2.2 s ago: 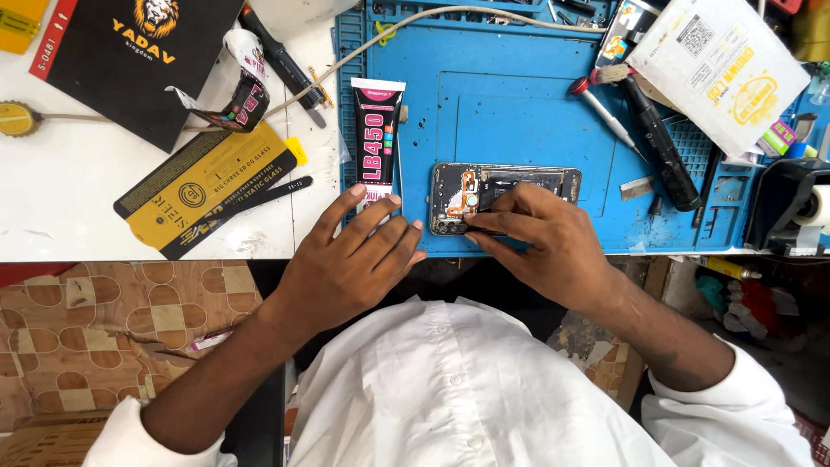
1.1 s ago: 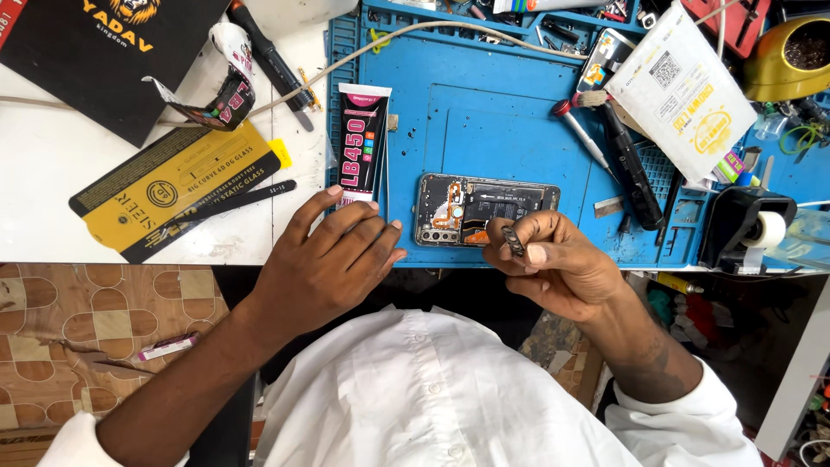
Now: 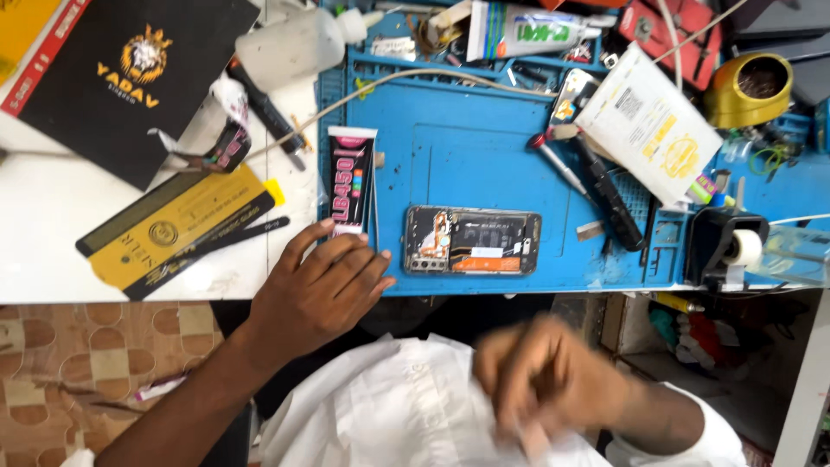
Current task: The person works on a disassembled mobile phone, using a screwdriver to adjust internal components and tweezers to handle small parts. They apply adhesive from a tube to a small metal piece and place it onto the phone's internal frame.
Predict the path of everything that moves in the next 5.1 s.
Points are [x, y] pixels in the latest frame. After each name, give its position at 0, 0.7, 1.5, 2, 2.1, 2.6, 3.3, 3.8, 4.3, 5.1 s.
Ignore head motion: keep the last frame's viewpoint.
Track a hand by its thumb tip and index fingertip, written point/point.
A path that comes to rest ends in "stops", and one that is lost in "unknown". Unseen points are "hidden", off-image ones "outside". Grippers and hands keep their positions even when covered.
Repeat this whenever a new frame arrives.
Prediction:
left hand: [387, 283]/[383, 254] [408, 308]/[401, 266] [411, 305]/[406, 257] [412, 304]/[408, 257] [413, 304]/[407, 257] [409, 297]/[392, 257] [405, 305]/[401, 259] [406, 307]/[400, 259] stops
right hand: [513, 427]/[499, 416] [445, 279]/[438, 256] [441, 274]/[437, 254] [443, 278]/[441, 252] [440, 284]/[436, 259] [437, 289]/[432, 260] [455, 272]/[445, 259] [449, 269]/[441, 256] [448, 270]/[447, 254] [448, 278]/[432, 256]

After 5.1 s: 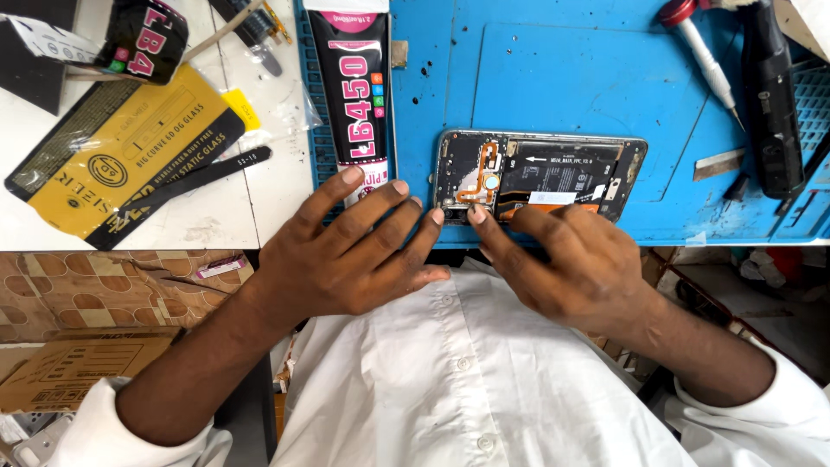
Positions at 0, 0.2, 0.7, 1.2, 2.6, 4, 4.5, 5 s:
left hand: [442, 277]/[429, 215] [441, 278]/[421, 222] [449, 299]/[463, 252] [475, 306]/[503, 248] [450, 275]/[442, 215] [443, 269]/[429, 229] [453, 273]/[452, 226] [456, 287]/[465, 223]
right hand: [500, 240]/[480, 217] [524, 254]/[536, 237] [563, 281]/[570, 277] [545, 286]/[558, 277] [517, 225]/[490, 211] [527, 222]/[522, 210] [519, 232]/[526, 222] [517, 234]/[525, 223]

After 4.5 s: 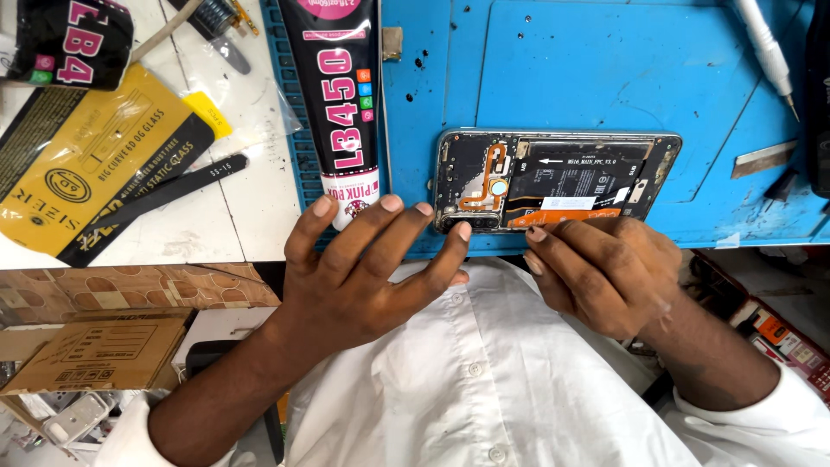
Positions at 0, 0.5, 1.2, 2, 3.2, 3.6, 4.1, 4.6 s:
left hand: [455, 286]/[454, 236] [458, 300]/[469, 232] [467, 313]/[454, 212] [465, 305]/[436, 248] [461, 295]/[457, 236] [460, 298]/[457, 237] [459, 296]/[457, 239] [396, 285]/[363, 278]
right hand: [529, 240]/[537, 232] [526, 242]/[536, 232] [526, 242]/[541, 234] [508, 227]/[525, 209] [532, 220]/[542, 209] [510, 234]/[505, 230] [513, 246]/[505, 237] [562, 225]/[585, 238]

